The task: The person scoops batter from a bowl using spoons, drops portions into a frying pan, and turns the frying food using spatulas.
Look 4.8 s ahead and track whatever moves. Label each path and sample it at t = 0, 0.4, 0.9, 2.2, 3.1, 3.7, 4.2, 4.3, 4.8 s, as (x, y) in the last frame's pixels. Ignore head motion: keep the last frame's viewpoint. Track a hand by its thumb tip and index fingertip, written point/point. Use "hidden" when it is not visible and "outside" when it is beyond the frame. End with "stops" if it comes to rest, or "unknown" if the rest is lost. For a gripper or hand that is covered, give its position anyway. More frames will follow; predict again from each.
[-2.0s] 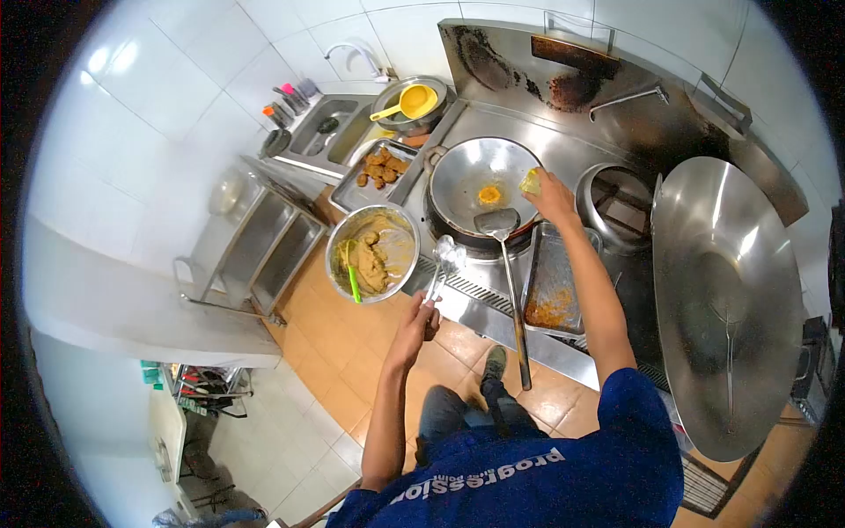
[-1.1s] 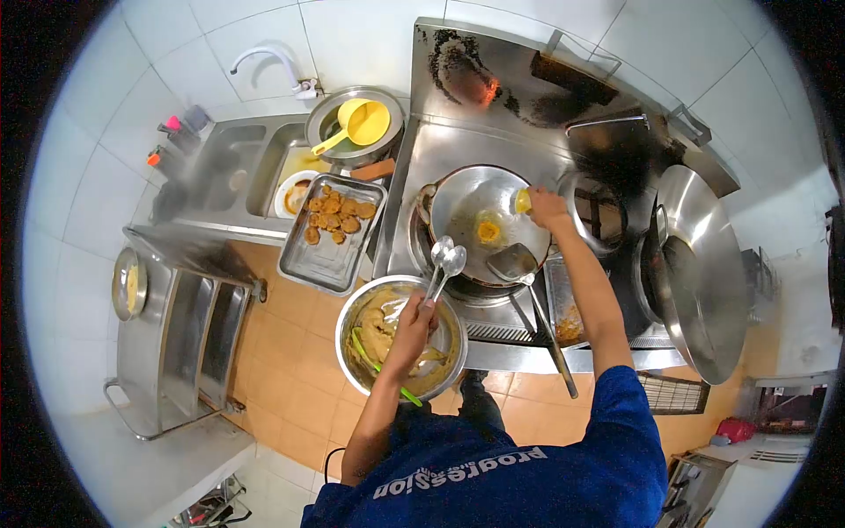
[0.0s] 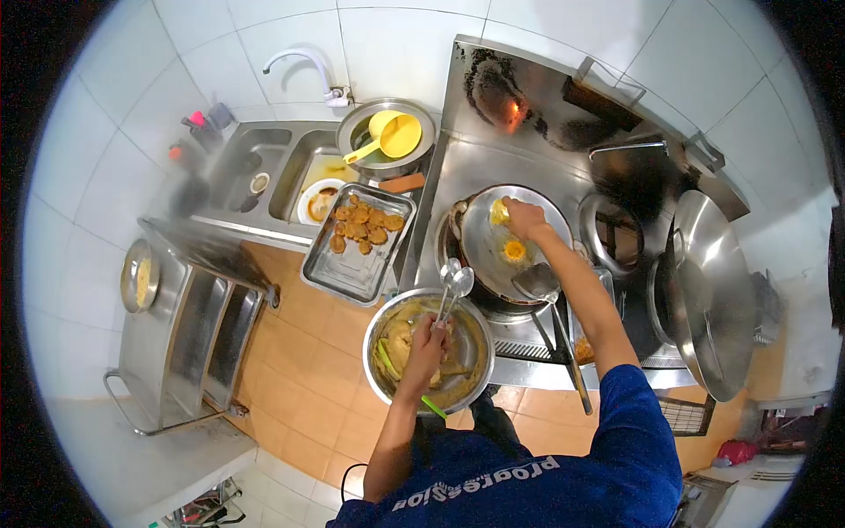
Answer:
pair of metal spoons: (450, 293) (454, 298) (452, 300) (501, 282) (478, 287) (441, 294) (476, 282) (488, 277) (503, 288)
plastic oil cup with yellow lid: (500, 211) (498, 230) (499, 221) (532, 213) (534, 254) (508, 218) (551, 220) (557, 223) (540, 195)
left hand: (443, 321)/(449, 323) (445, 322)/(452, 324) (444, 328)/(451, 329) (498, 307)/(503, 308) (471, 317)/(474, 323) (434, 320)/(443, 320) (466, 309)/(473, 310) (482, 303)/(487, 303) (501, 316)/(505, 316)
right hand: (504, 218)/(508, 197) (504, 238)/(506, 218) (502, 227)/(507, 208) (543, 213)/(540, 201) (539, 263)/(544, 244) (512, 225)/(518, 209) (556, 224)/(565, 209) (564, 228)/(570, 214) (542, 207)/(549, 192)

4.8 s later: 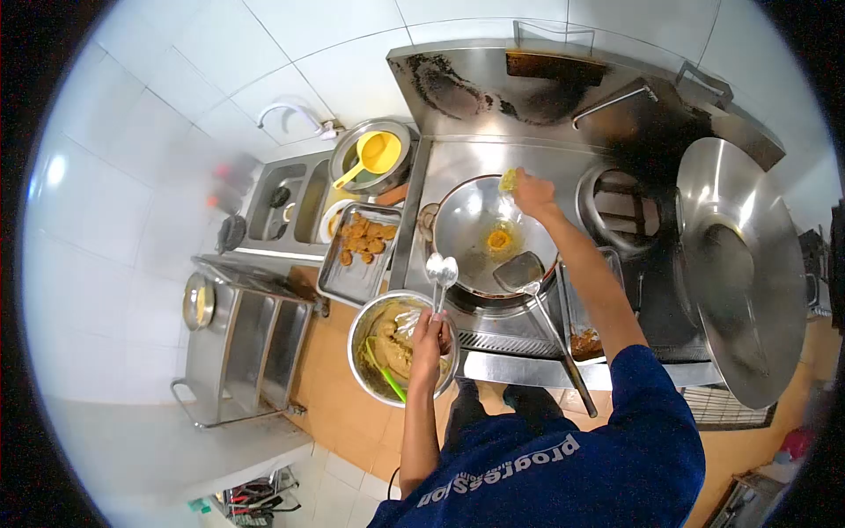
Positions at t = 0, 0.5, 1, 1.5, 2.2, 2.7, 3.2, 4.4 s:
pair of metal spoons: (440, 285) (447, 297) (497, 245) (619, 385) (749, 419) (770, 385) (786, 360) (644, 471)
plastic oil cup with yellow lid: (510, 181) (519, 194) (553, 202) (712, 444) hidden (820, 313) (821, 287) hidden
left hand: (438, 313)/(445, 313) (445, 322)/(453, 327) (497, 264)/(501, 267) (607, 403)/(609, 410) (743, 422)/(741, 423) (767, 389)/(765, 393) (785, 369)/(784, 372) (641, 487)/(641, 485)
right hand: (513, 193)/(520, 175) (505, 196)/(517, 186) (526, 210)/(534, 195) (648, 430)/(666, 392) (783, 427)/(786, 413) (805, 302)/(808, 302) (803, 277)/(807, 287) (642, 484)/(637, 482)

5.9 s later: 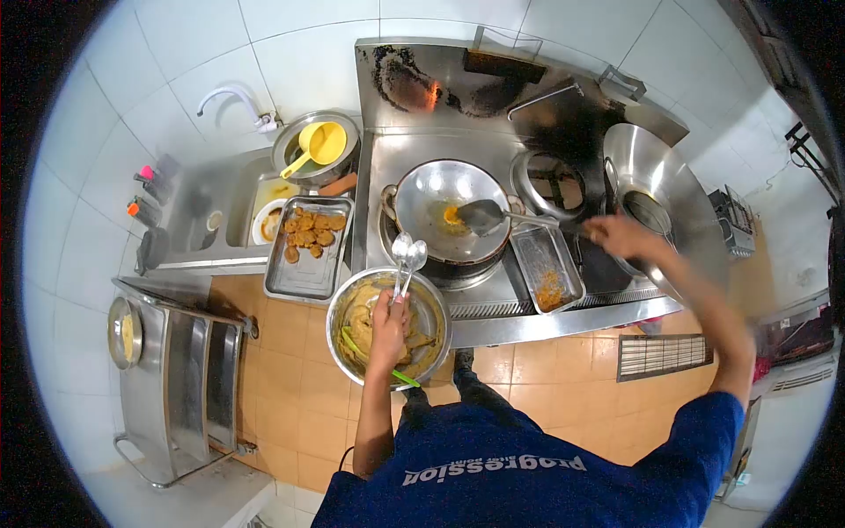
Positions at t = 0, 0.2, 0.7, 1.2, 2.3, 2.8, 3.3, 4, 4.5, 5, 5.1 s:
pair of metal spoons: (405, 268) (400, 275) (389, 271) (395, 261) (391, 275) (390, 280) (397, 278) stops
long-handled metal spatula: (535, 220) (530, 200) (516, 211) (490, 222) (512, 221) (488, 221) (495, 222) stops
left hand: (401, 295)/(408, 297) (398, 301)/(404, 302) (389, 299)/(395, 300) (392, 287)/(401, 288) (389, 301)/(397, 301) (387, 305)/(396, 305) (394, 304)/(402, 304) stops
right hand: (592, 233)/(587, 221) (573, 179)/(576, 185) (559, 193)/(548, 202) (539, 226)/(526, 228) (557, 216)/(547, 216) (540, 218)/(529, 220) (542, 217)/(532, 219) (543, 225)/(532, 218) (545, 230)/(533, 222) stops

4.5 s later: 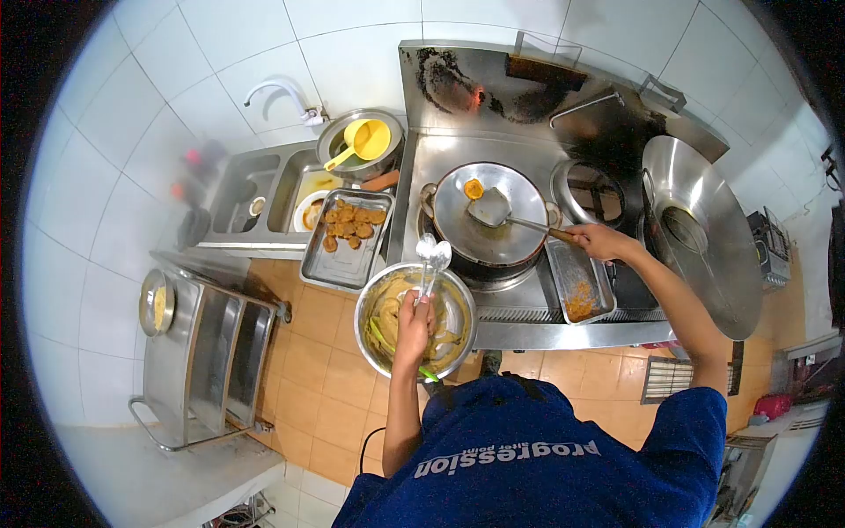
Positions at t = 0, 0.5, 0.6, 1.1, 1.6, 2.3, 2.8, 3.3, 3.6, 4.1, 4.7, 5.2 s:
pair of metal spoons: (430, 268) (428, 268) (427, 269) (424, 271) (425, 271) (435, 270) (458, 262) (472, 257) (477, 260) (470, 264) (480, 301) (471, 300)
long-handled metal spatula: (533, 224) (532, 223) (530, 222) (520, 206) (530, 209) (562, 218) (547, 282) (543, 291) stops
left hand: (425, 293)/(433, 296) (423, 294)/(430, 296) (422, 295)/(429, 297) (418, 297)/(426, 300) (420, 298)/(428, 299) (429, 296)/(437, 299) (452, 287)/(458, 291) (469, 282)/(474, 285) (472, 284)/(478, 289) (461, 292)/(467, 296) (464, 329)/(470, 335) (457, 330)/(464, 335)
right hand: (577, 237)/(566, 229) (578, 239)/(569, 230) (578, 238)/(568, 229) (565, 219)/(555, 209) (572, 221)/(563, 212) (615, 250)/(610, 238) (576, 345)/(583, 332) (570, 345)/(578, 335) (574, 343)/(582, 334) (513, 376)/(511, 374) (486, 339)/(479, 340) (488, 342)/(482, 346)

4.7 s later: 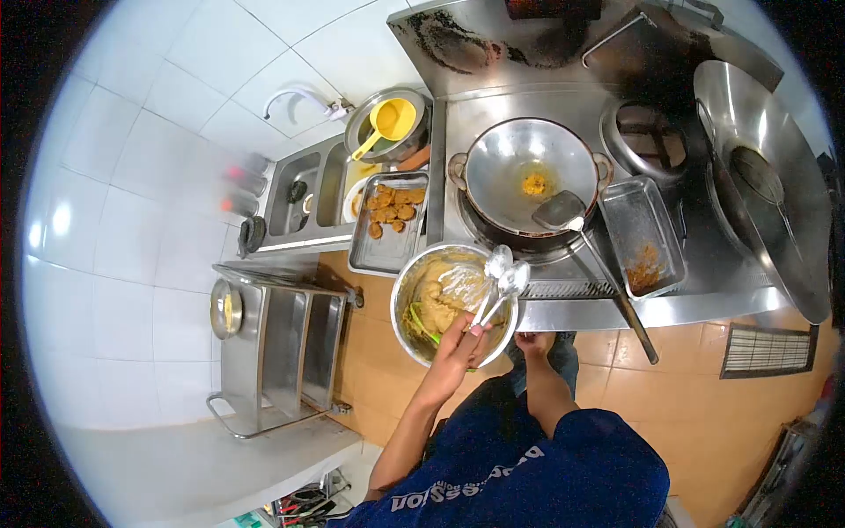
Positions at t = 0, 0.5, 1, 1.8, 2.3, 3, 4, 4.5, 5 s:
pair of metal spoons: (498, 288) (488, 287) (500, 286) (441, 313) (417, 285) (457, 256) (547, 270) (537, 257) (534, 266)
left hand: (478, 323)/(488, 328) (472, 324)/(481, 328) (484, 323)/(493, 327) (431, 335)/(440, 341) (412, 312)/(421, 313) (450, 283)/(458, 288) (543, 296)/(548, 299) (535, 287)/(542, 292) (529, 299)/(535, 306)
right hand: (544, 316)/(537, 317) (549, 317)/(542, 323) (561, 329)/(551, 340) (579, 365)/(581, 364) (571, 346)/(580, 352) (565, 346)/(570, 339) (594, 317)/(601, 318) (565, 359)/(563, 359) (551, 312)/(532, 315)

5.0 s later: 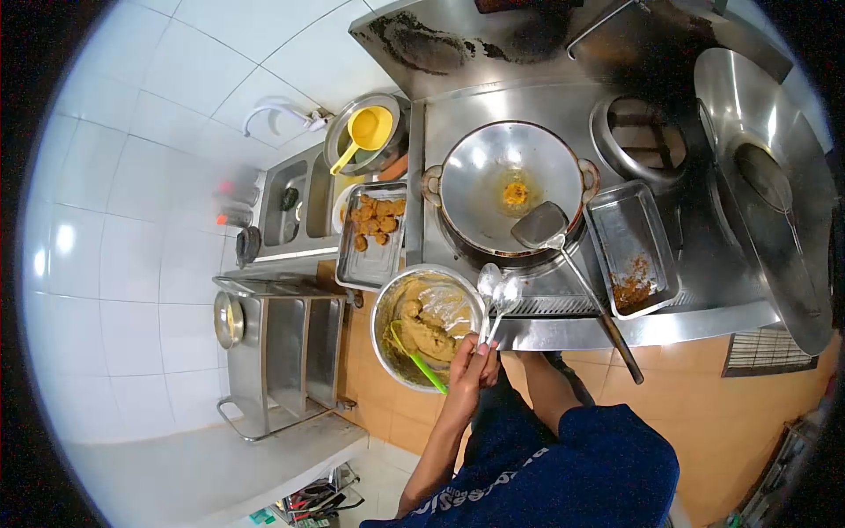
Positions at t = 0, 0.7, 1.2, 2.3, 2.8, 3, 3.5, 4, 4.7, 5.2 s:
pair of metal spoons: (494, 306) (480, 284) (478, 287) (491, 283) (490, 286) (487, 286) (482, 282) (480, 286) (484, 294) (483, 295)
left hand: (486, 342)/(494, 347) (471, 319)/(479, 323) (470, 321)/(477, 326) (481, 318)/(490, 323) (481, 324)/(491, 329) (479, 324)/(489, 328) (475, 320)/(485, 324) (473, 323)/(483, 328) (476, 333)/(486, 335) (475, 332)/(486, 336)
right hand: (540, 319)/(521, 321) (548, 324)/(531, 322) (552, 325)/(536, 322) (579, 321)/(564, 313) (579, 321)/(564, 314) (579, 321)/(567, 314) (577, 324)/(566, 321) stops

